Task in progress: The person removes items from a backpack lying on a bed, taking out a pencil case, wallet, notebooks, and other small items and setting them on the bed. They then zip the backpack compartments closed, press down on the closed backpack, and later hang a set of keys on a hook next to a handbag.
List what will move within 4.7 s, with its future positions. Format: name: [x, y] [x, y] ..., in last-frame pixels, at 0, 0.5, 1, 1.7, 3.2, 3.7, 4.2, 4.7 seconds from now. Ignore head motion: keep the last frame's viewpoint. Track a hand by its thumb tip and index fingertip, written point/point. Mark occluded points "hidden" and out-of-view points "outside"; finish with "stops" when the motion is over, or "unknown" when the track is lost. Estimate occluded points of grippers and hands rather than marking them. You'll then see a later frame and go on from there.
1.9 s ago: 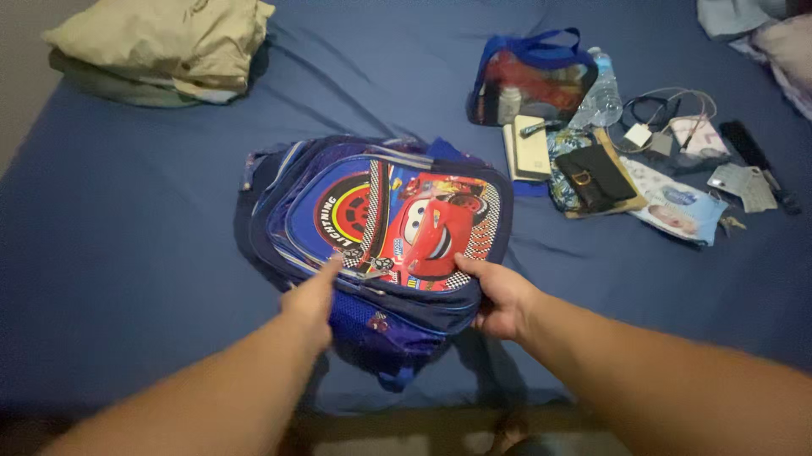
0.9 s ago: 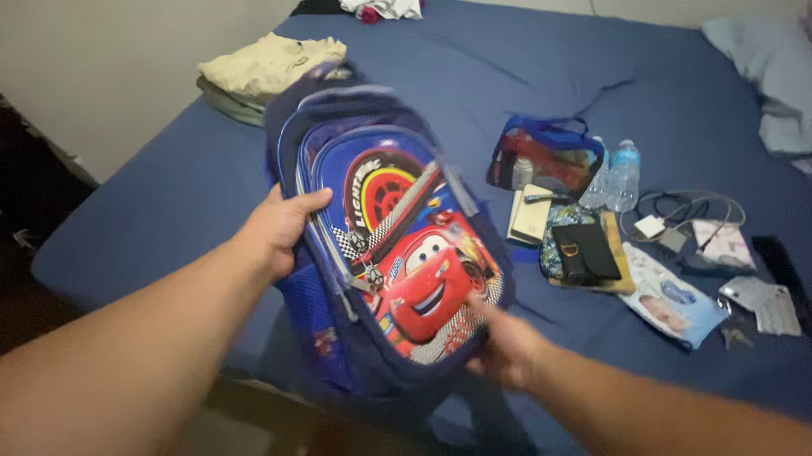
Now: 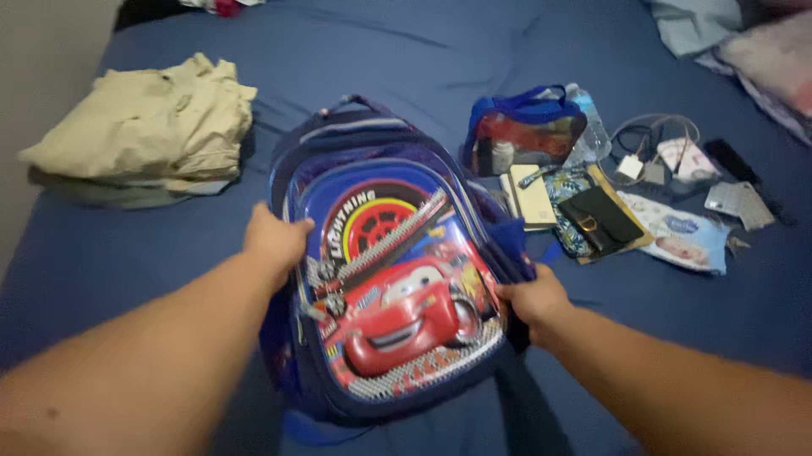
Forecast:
blue Lightning McQueen backpack: [391, 266] [386, 257] [391, 253] [398, 259] [414, 251] stops
left hand: [311, 226]/[265, 207] [337, 343]/[357, 283] [391, 379]/[382, 351] [483, 215]/[474, 268] [594, 195]/[593, 201] [700, 186]/[697, 180] [666, 216]/[664, 209] [667, 215]/[660, 224]
right hand: [496, 289]/[511, 271] [459, 315]/[490, 253] [458, 380]/[444, 326] [571, 309]/[571, 266] outside/[777, 224] outside/[778, 205] [748, 216]/[710, 230] [727, 266]/[721, 260]

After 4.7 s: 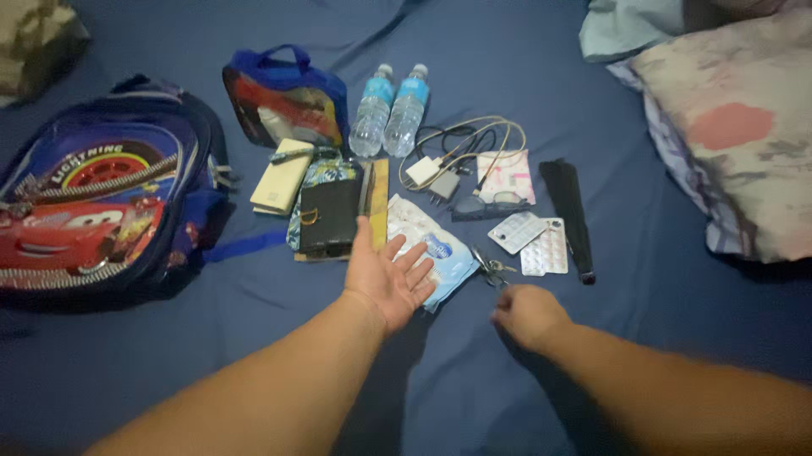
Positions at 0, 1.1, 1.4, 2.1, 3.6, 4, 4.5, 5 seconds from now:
bunch of keys on a carabiner: [492, 270] [380, 64] outside outside [343, 63] [317, 194] [406, 382] outside
left hand: [360, 223]/[403, 238] outside/[421, 2] outside/[348, 18] outside outside outside/[406, 34] [563, 158]/[554, 208] outside
right hand: [497, 311]/[505, 304] [418, 76]/[406, 42] outside outside outside [347, 39]/[349, 90] [500, 277]/[473, 272] outside

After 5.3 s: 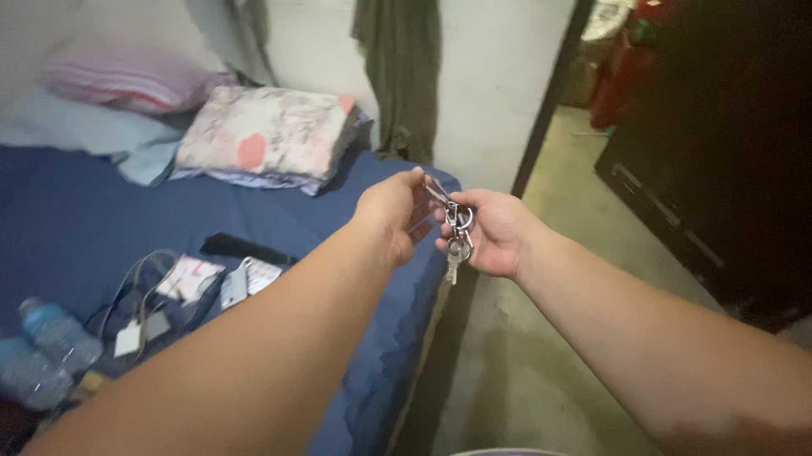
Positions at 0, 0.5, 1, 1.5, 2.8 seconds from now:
bunch of keys on a carabiner: [455, 233] [547, 241] [620, 232] [676, 205] outside
left hand: [416, 173]/[427, 184] [511, 187]/[520, 194] [609, 170]/[616, 178] [677, 140]/[684, 156] outside
right hand: [451, 195]/[439, 203] [544, 201]/[534, 207] [624, 199]/[610, 205] [697, 174]/[674, 178] outside

